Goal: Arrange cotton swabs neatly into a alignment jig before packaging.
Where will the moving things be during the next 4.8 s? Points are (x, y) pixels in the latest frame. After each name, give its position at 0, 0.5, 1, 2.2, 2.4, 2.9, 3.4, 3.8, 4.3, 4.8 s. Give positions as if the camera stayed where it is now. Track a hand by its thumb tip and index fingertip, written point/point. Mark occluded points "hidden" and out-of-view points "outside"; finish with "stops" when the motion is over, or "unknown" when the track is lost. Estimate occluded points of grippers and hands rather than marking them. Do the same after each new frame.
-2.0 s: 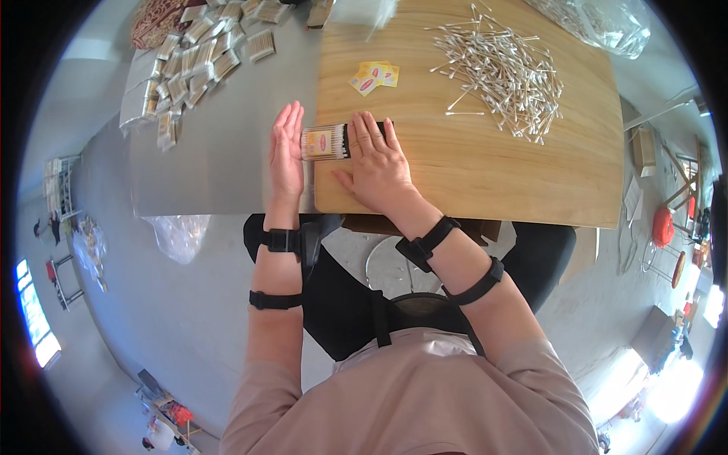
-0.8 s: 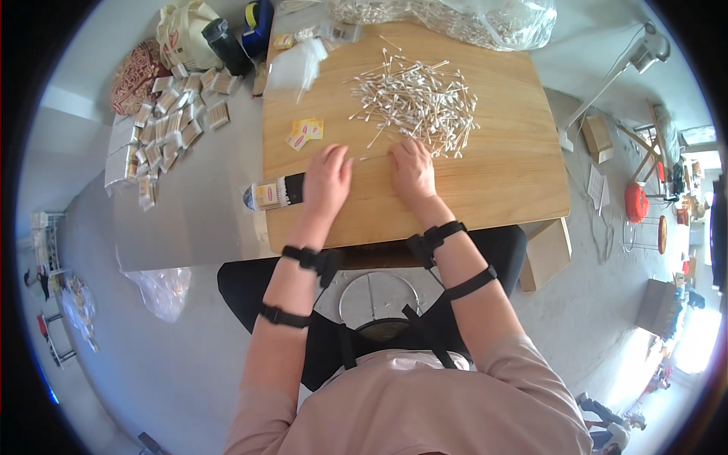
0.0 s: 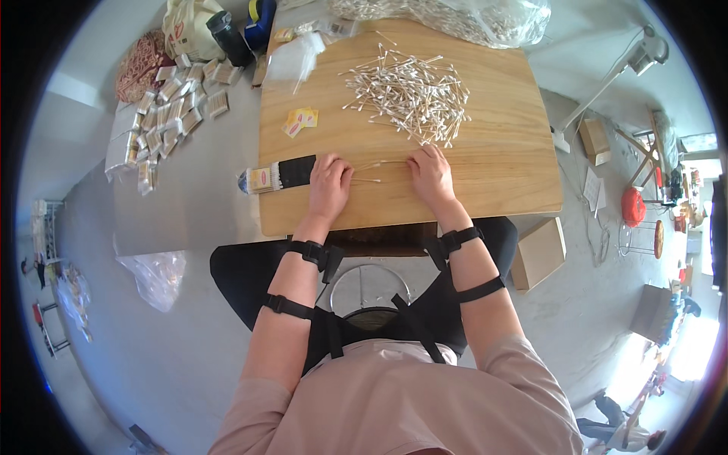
left hand: (349, 169)/(346, 168) (366, 186)/(357, 169) (362, 186)/(354, 172) (357, 175)/(354, 160) (355, 176)/(352, 171) (347, 169)/(346, 160) (346, 169)/(344, 158) (360, 174)/(356, 163) (360, 177)/(359, 169) (354, 176)/(350, 163)
right hand: (410, 161)/(410, 159) (401, 157)/(402, 154) (399, 157)/(401, 155) (383, 163)/(385, 158) (405, 157)/(407, 151) (377, 170)/(379, 167) (363, 162)/(365, 160) (398, 162)/(398, 154) (397, 166)/(396, 159) (392, 161)/(394, 160)

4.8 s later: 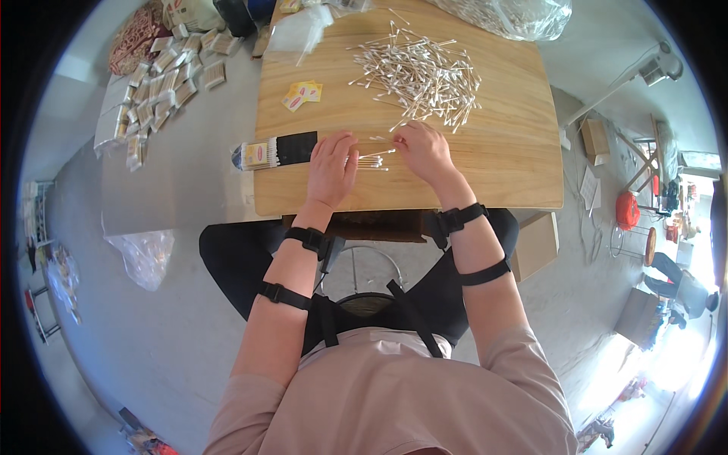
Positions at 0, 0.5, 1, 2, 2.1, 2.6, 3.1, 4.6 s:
left hand: (356, 156)/(353, 143) (356, 155)/(350, 138) (359, 152)/(354, 130) (362, 153)/(357, 139) (359, 153)/(356, 141) (362, 153)/(357, 145) (356, 150)/(351, 138) (349, 147)/(345, 127)
right hand: (397, 143)/(399, 142) (391, 152)/(392, 148) (393, 141)/(394, 137) (394, 139)/(394, 136) (399, 131)/(399, 127) (407, 134)/(406, 127) (372, 143)/(375, 140) (378, 134)/(378, 135)

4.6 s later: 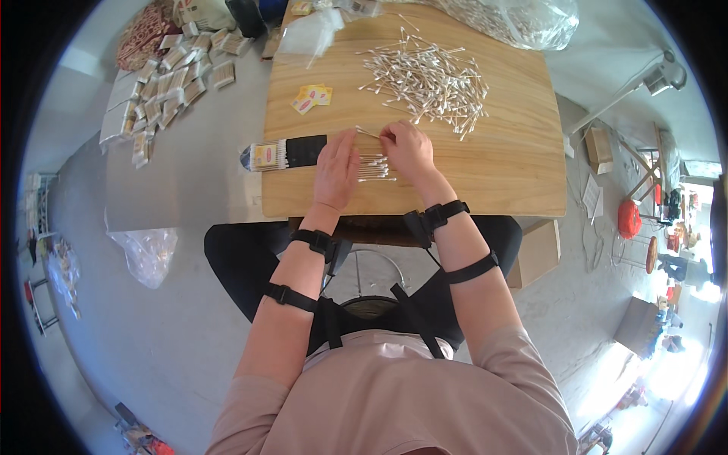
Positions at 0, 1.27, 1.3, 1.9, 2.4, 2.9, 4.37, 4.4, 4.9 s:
left hand: (356, 151)/(352, 131) (357, 150)/(350, 130) (357, 150)/(350, 130) (348, 148)/(345, 130) (334, 141)/(341, 122) (368, 176)/(353, 131) unknown
right hand: (384, 139)/(385, 140) (385, 137)/(386, 134) (384, 138)/(385, 134) (389, 147)/(385, 143) (381, 146)/(376, 131) (419, 143)/(409, 134) (390, 180)/(386, 174) (389, 179)/(385, 174) (389, 175)/(387, 168)

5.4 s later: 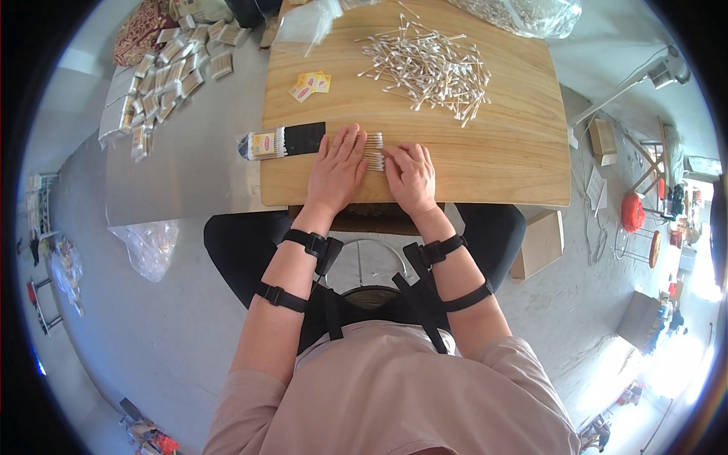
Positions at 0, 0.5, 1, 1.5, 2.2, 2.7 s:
right hand: (389, 161)/(386, 152) (389, 157)/(387, 146) (388, 138)/(386, 132) (396, 121)/(397, 120) (376, 167)/(377, 138) (374, 167)/(376, 137)

